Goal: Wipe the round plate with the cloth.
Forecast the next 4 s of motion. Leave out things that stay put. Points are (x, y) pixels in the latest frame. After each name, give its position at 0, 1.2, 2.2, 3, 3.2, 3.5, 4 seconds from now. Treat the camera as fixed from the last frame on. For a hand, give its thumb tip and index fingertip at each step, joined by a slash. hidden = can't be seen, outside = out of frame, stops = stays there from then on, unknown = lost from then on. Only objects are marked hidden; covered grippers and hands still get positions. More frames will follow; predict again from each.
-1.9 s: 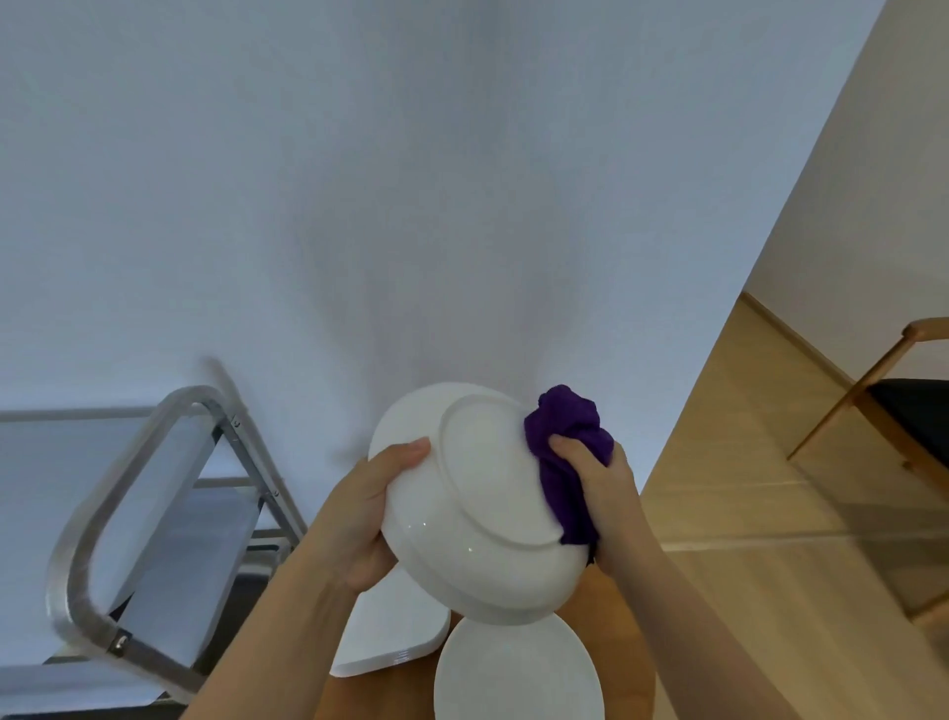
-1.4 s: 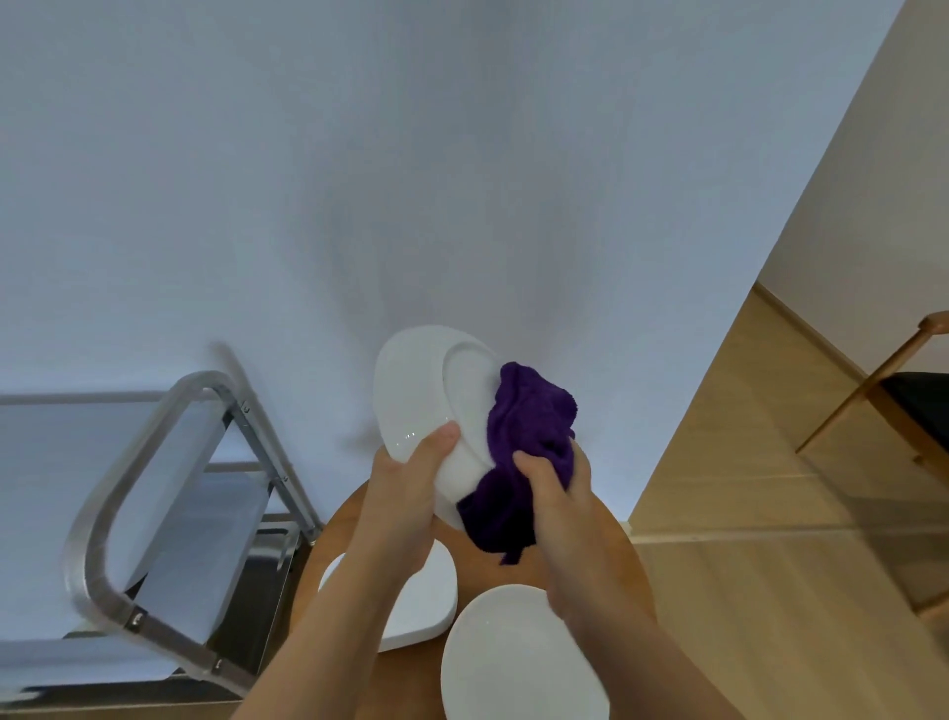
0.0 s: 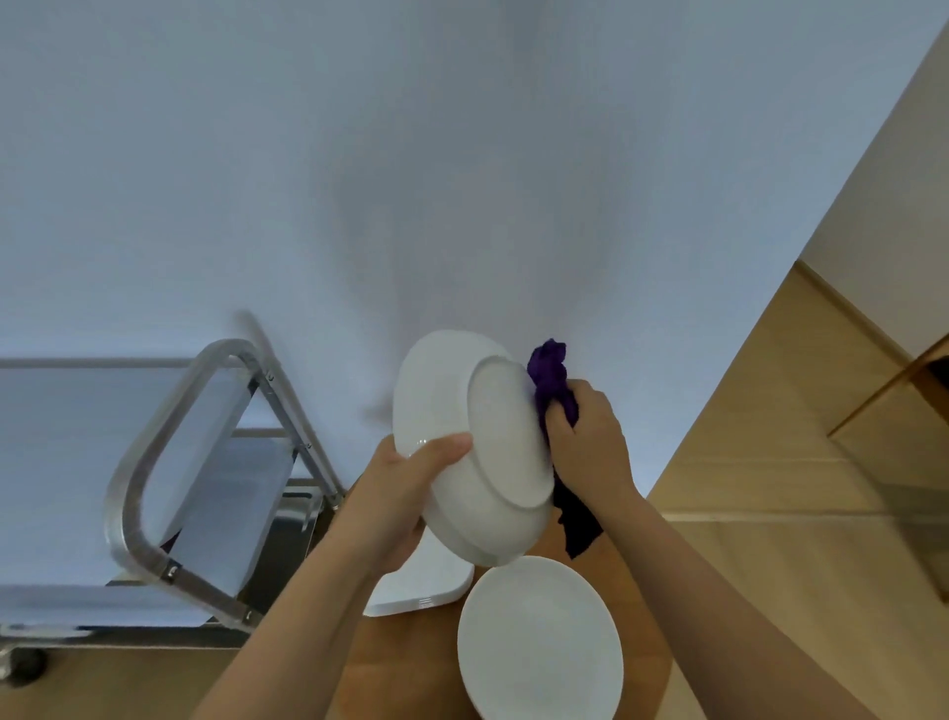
round white plate: (474, 447) (535, 629) (541, 638) stops
purple cloth: (558, 423) (593, 542) (582, 548) (575, 622) (610, 628) (632, 626) (597, 576)
left hand: (484, 446)/(477, 411) outside/(523, 699) (523, 662)/(507, 594) (524, 654)/(467, 581) stops
right hand: (549, 400)/(543, 403) (562, 554)/(553, 570) (581, 543)/(581, 565) (594, 626)/(576, 614) (592, 659)/(572, 645) (609, 656)/(599, 648) (598, 576)/(583, 564)

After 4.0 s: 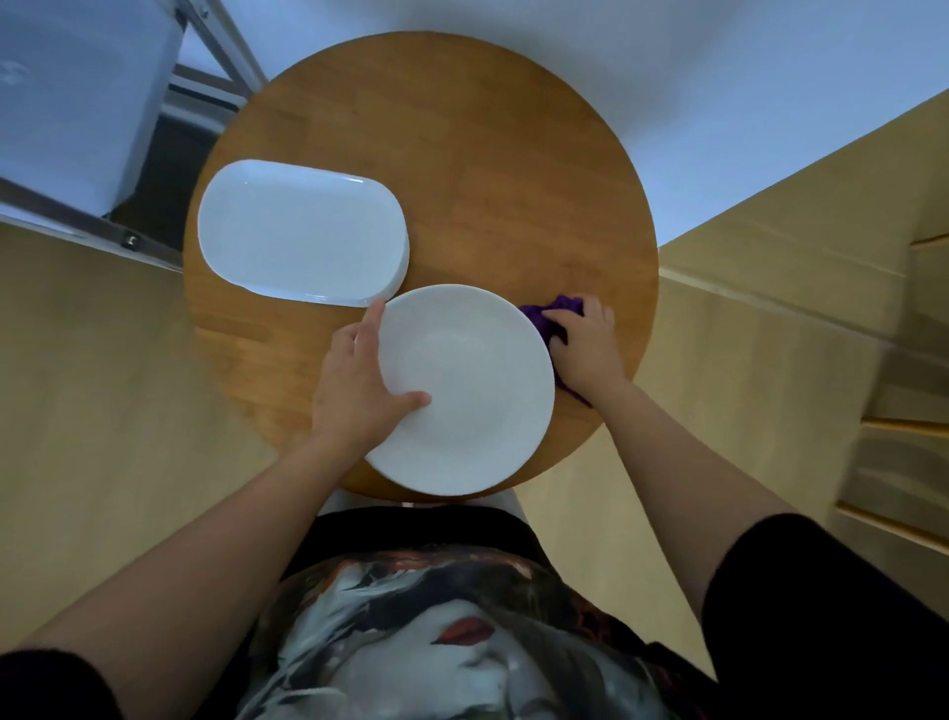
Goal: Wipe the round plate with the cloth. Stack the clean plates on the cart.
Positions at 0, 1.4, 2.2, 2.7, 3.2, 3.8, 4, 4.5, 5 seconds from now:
round white plate: (454, 389) (447, 386) (33, 465) outside outside outside outside outside outside
stack of round white plates: (454, 393) (450, 390) (79, 453) outside outside outside outside outside outside
left hand: (429, 391)/(371, 293) (369, 347)/(396, 340) outside outside outside outside outside outside outside
right hand: (557, 333)/(546, 312) (530, 331)/(492, 336) (124, 327)/(105, 329) outside outside outside outside outside outside

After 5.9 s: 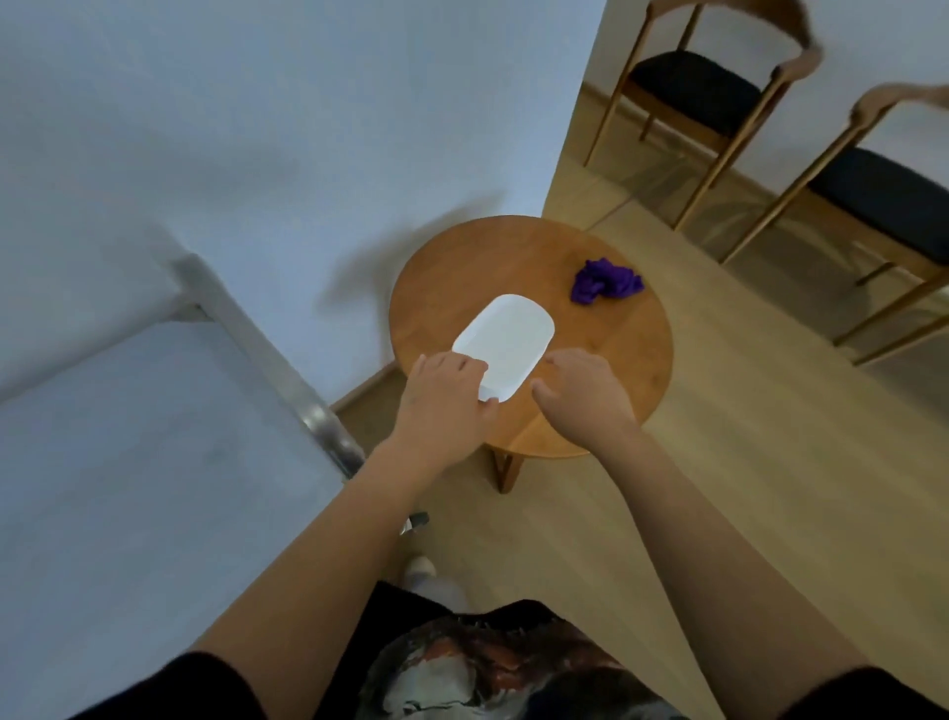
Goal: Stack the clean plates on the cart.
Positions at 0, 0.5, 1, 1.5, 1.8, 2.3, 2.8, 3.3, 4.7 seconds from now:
stack of white oblong plates: (504, 344) (504, 344) (501, 341) (502, 355) (503, 358) (487, 343) (320, 472) (102, 574) (14, 541)
left hand: (494, 388)/(483, 363) (502, 327)/(487, 311) (462, 344)/(437, 354) (448, 361)/(464, 369) (447, 367)/(453, 383) (426, 370)/(416, 374) (192, 563)/(188, 549) outside outside
right hand: (536, 371)/(544, 348) (532, 312)/(537, 298) (539, 322)/(543, 310) (523, 314)/(520, 334) (529, 318)/(519, 329) (524, 293)/(519, 308) (383, 385)/(379, 401) (178, 471)/(201, 482) (142, 460)/(174, 448)

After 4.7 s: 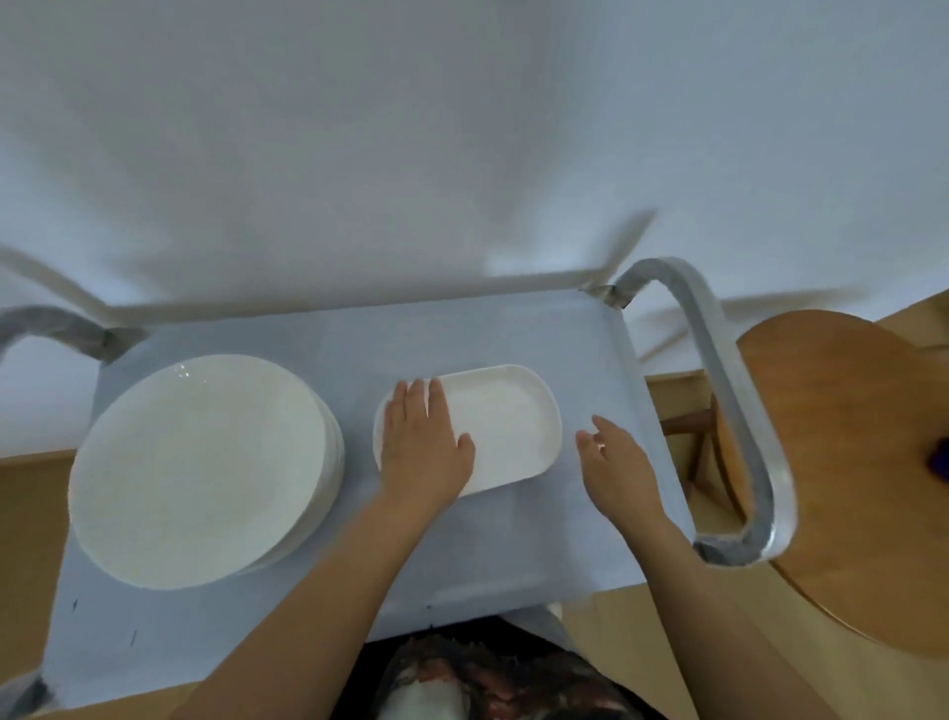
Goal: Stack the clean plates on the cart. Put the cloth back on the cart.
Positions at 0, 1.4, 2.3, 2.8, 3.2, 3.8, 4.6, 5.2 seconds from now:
purple cloth: (940, 459) (940, 459) (932, 462) (891, 546) (842, 598) outside outside outside
left hand: (462, 420)/(424, 367) outside outside outside/(927, 533) (899, 609)/(884, 602) outside outside outside
right hand: (583, 429)/(585, 421) outside outside (941, 561)/(937, 531) (880, 624)/(868, 588) outside outside outside

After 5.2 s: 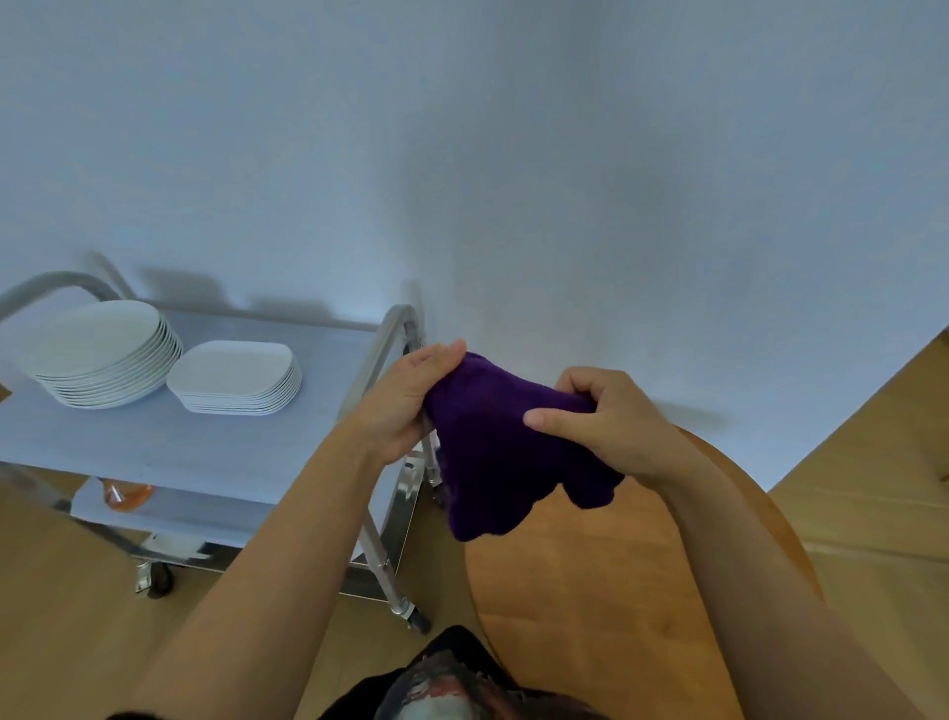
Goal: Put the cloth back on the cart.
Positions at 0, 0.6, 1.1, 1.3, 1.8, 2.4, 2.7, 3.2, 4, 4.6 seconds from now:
purple cloth: (507, 442) (547, 446) (526, 453) (526, 421) (535, 407) (495, 441) (486, 476) (494, 462) (493, 479) (489, 453)
left hand: (469, 344)/(487, 363) (554, 433)/(548, 401) (519, 404)/(535, 412) (495, 375)/(511, 396) (444, 415)/(450, 421) (446, 388)/(435, 424) (503, 415)/(499, 440) (474, 435)/(506, 437) (474, 445)/(504, 427) (472, 424)/(498, 406)
right hand: (521, 408)/(545, 414) (521, 392)/(511, 362) (556, 388)/(536, 338) (558, 378)/(533, 342) (546, 363)/(551, 356) (549, 397)/(547, 425) (507, 407)/(488, 422) (528, 404)/(509, 412) (526, 413)/(513, 446) (524, 418)/(519, 414)

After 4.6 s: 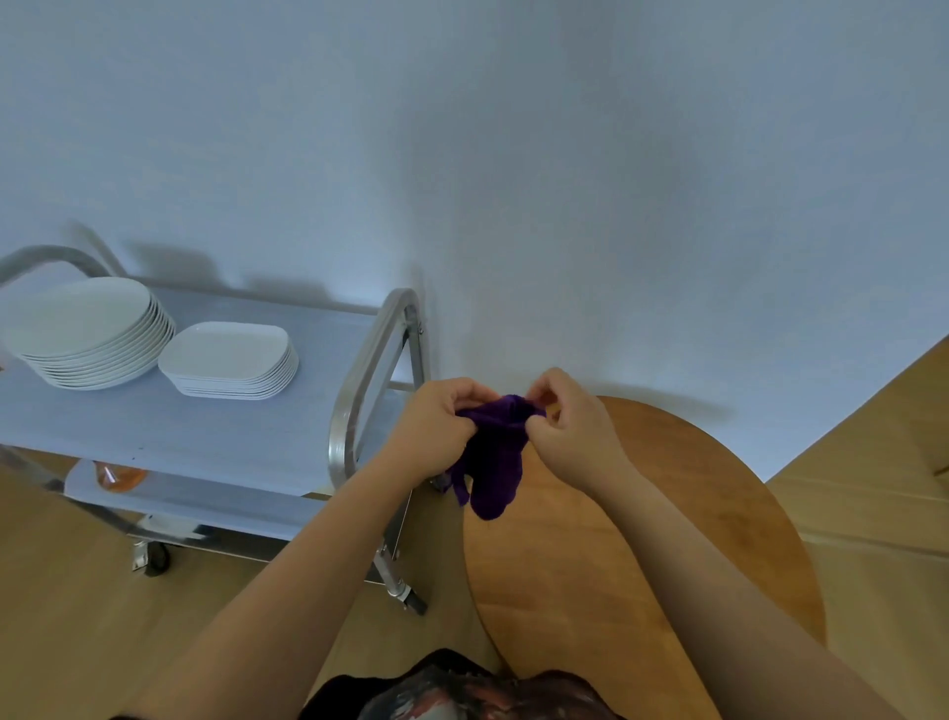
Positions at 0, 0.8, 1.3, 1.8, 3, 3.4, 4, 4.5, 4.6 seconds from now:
purple cloth: (494, 450) (483, 458) (487, 475) (501, 462) (371, 365) (373, 369) (390, 375) (353, 334) (350, 334)
left hand: (477, 419)/(504, 401) (444, 435)/(468, 418) (483, 423)/(513, 428) (460, 429)/(476, 442) (329, 342)/(326, 340) (366, 334)/(380, 361) (368, 353)/(374, 365) (296, 374)/(303, 381) (266, 387)/(272, 392)
right hand: (531, 414)/(526, 410) (540, 425)/(554, 427) (527, 454)/(526, 468) (576, 407)/(568, 415) (404, 329)/(411, 339) (391, 333)/(387, 358) (414, 359)/(445, 380) (349, 350)/(363, 329) (324, 366)/(338, 342)

